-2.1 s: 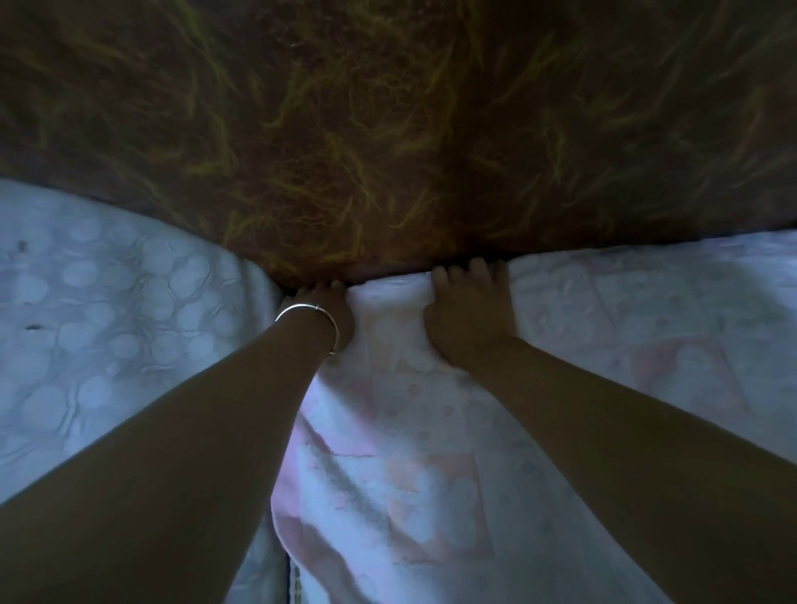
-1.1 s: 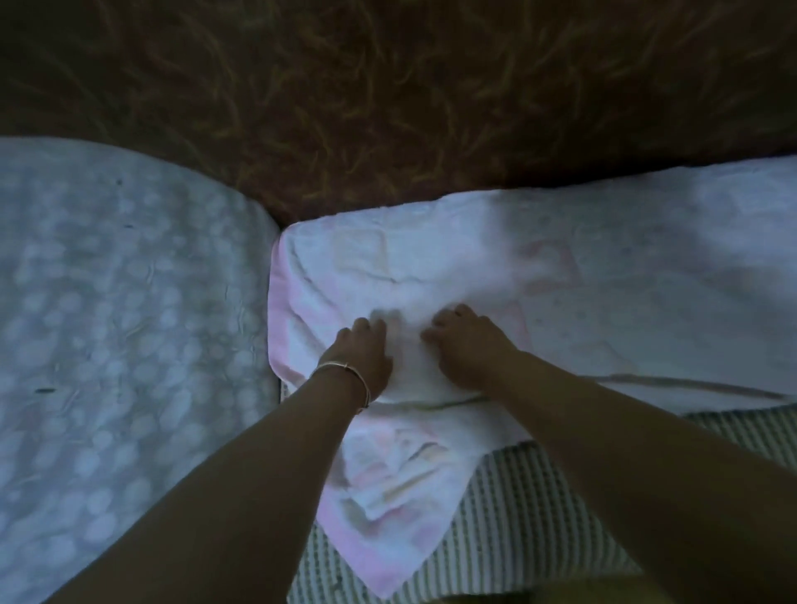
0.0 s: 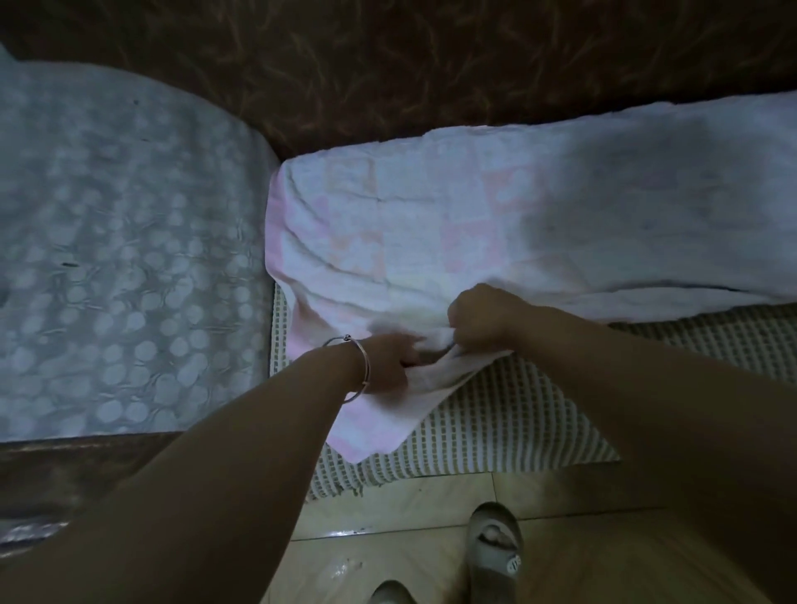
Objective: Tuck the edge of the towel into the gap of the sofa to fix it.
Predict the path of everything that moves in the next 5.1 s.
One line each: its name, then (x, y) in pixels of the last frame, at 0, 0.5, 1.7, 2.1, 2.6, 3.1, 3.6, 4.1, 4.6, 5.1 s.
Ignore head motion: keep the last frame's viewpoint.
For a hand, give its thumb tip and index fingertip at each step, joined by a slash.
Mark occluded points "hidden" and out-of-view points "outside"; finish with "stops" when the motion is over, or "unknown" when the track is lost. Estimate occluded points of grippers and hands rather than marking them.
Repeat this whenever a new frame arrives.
pink and white patterned towel: (504, 237) (469, 246) (450, 268) (500, 262) (516, 251) (532, 284) (515, 312) (523, 354) (501, 352) (470, 359)
left hand: (417, 367)/(425, 369) (298, 288)/(323, 280) (275, 329)/(287, 336) (431, 378)/(439, 390) (419, 373)/(441, 355) (396, 456)/(393, 472) (391, 474)/(396, 473) (396, 494)/(410, 507) (365, 496)/(388, 488) (302, 471)/(322, 453)
right hand: (457, 328)/(472, 336) (362, 328)/(356, 330) (284, 366)/(289, 369) (504, 346)/(512, 351) (534, 362)/(527, 345) (499, 410)/(506, 412) (465, 500)/(455, 454) outside (388, 531)/(369, 510) (340, 503)/(353, 495)

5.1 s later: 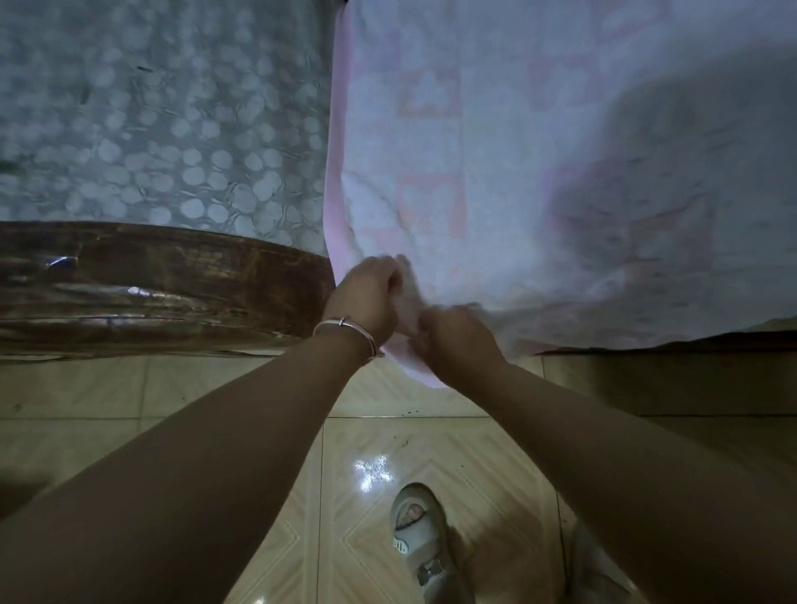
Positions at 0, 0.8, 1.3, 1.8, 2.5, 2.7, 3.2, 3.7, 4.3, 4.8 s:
pink and white patterned towel: (573, 168) (543, 171) (549, 163) (641, 156) (701, 143) (728, 145) outside outside outside outside
left hand: (377, 290)/(396, 279) (358, 302)/(357, 297) unknown
right hand: (412, 328)/(423, 330) (384, 326)/(386, 339) (413, 371)/(394, 360) (525, 355)/(500, 338) (637, 334)/(617, 336) (771, 345)/(759, 346) outside outside outside outside

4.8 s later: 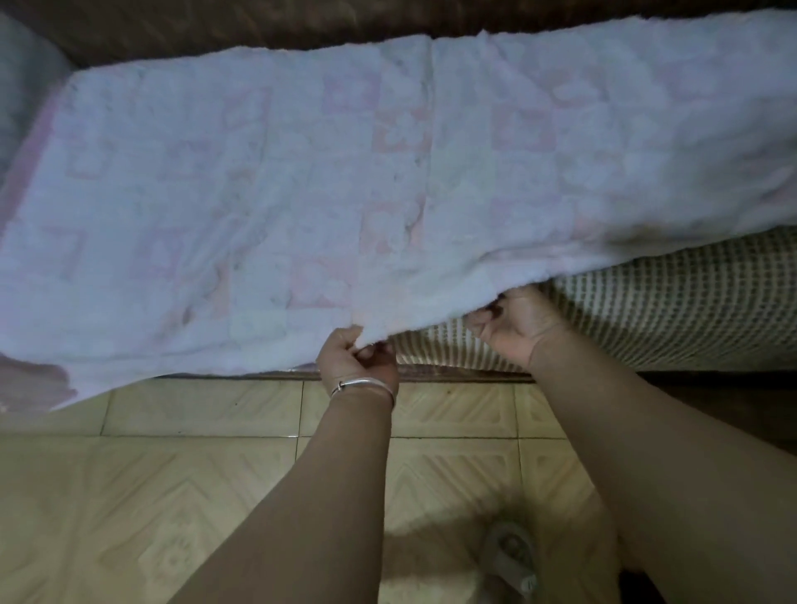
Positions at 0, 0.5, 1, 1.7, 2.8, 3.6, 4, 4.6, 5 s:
pink and white patterned towel: (392, 199) (391, 225) (398, 207) (404, 198) (520, 172) (662, 150) (661, 152) (671, 160) (672, 155)
left hand: (371, 340)/(360, 344) (350, 384)/(355, 374) (405, 338)/(408, 344) (461, 291)/(459, 279) outside outside outside outside outside
right hand: (471, 273)/(477, 264) (482, 408)/(475, 401) (479, 409)/(479, 411) (577, 267)/(591, 284) outside outside outside outside outside

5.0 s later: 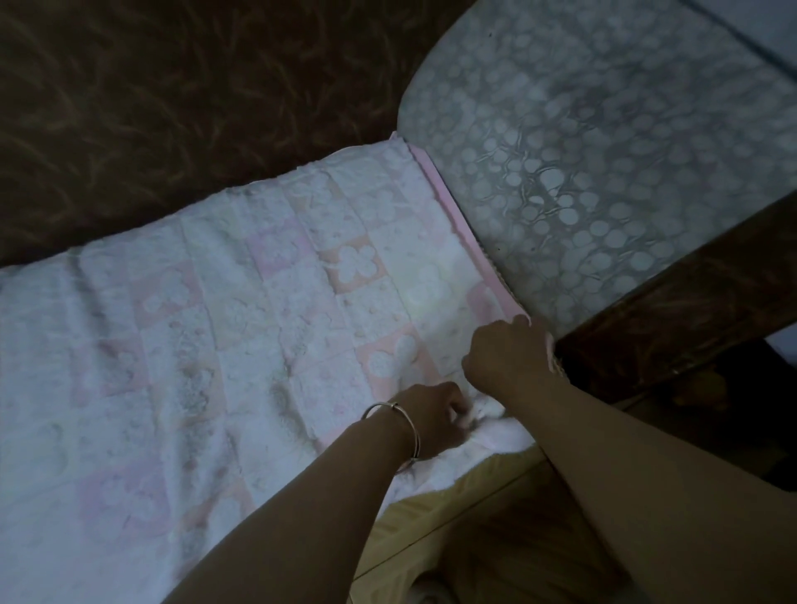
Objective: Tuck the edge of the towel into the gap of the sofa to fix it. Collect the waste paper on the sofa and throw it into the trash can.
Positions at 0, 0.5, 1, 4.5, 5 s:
pink and white patterned towel: (218, 374) (250, 360) (298, 348) (308, 283) (365, 281)
left hand: (468, 426)/(466, 405) (478, 361)/(488, 337) (497, 337)/(506, 312) (477, 297)/(491, 271) (535, 302)/(544, 277)
right hand: (482, 347)/(487, 352) (503, 315)/(519, 313) (556, 311)/(554, 305) unknown

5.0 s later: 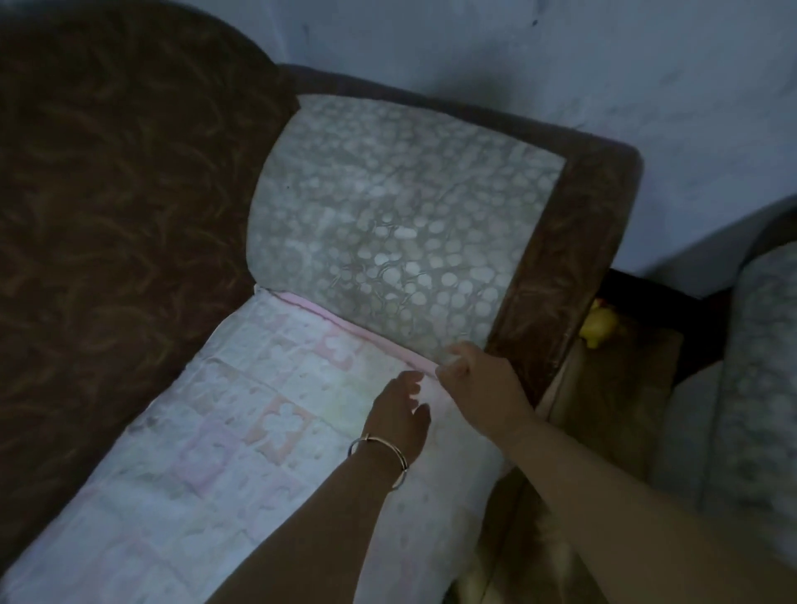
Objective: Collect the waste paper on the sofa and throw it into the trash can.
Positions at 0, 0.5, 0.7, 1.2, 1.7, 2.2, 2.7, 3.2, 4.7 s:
left hand: (423, 399)/(422, 370) (600, 376)/(590, 352) (742, 425)/(714, 388) outside unknown
right hand: (438, 363)/(445, 348) (649, 370)/(655, 334) outside outside unknown

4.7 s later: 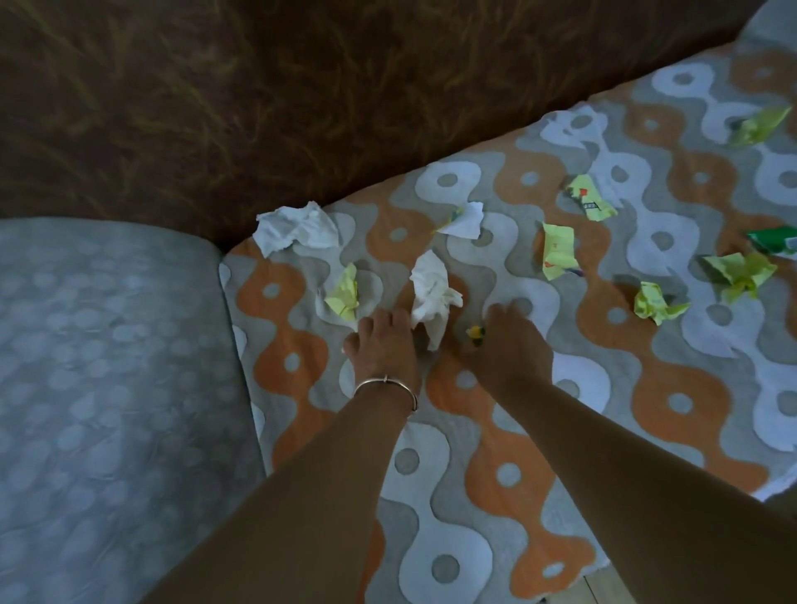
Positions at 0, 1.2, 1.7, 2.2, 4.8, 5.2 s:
wide crumpled white tissue: (295, 228) (295, 228) (318, 232) (449, 265) hidden hidden
long crumpled white tissue: (432, 295) (438, 249) (440, 245) (516, 269) hidden hidden
yellow paper scrap: (344, 295) (348, 244) (357, 237) (439, 263) hidden hidden
dark green wrapper scrap: hidden hidden hidden (540, 362) outside hidden
left hand: (403, 332)/(400, 302) (342, 258)/(323, 190) (355, 244)/(336, 237) (457, 265)/(426, 250) outside outside
right hand: (458, 325)/(484, 323) (441, 255)/(437, 239) (443, 248)/(452, 236) (508, 288)/(511, 269) outside outside

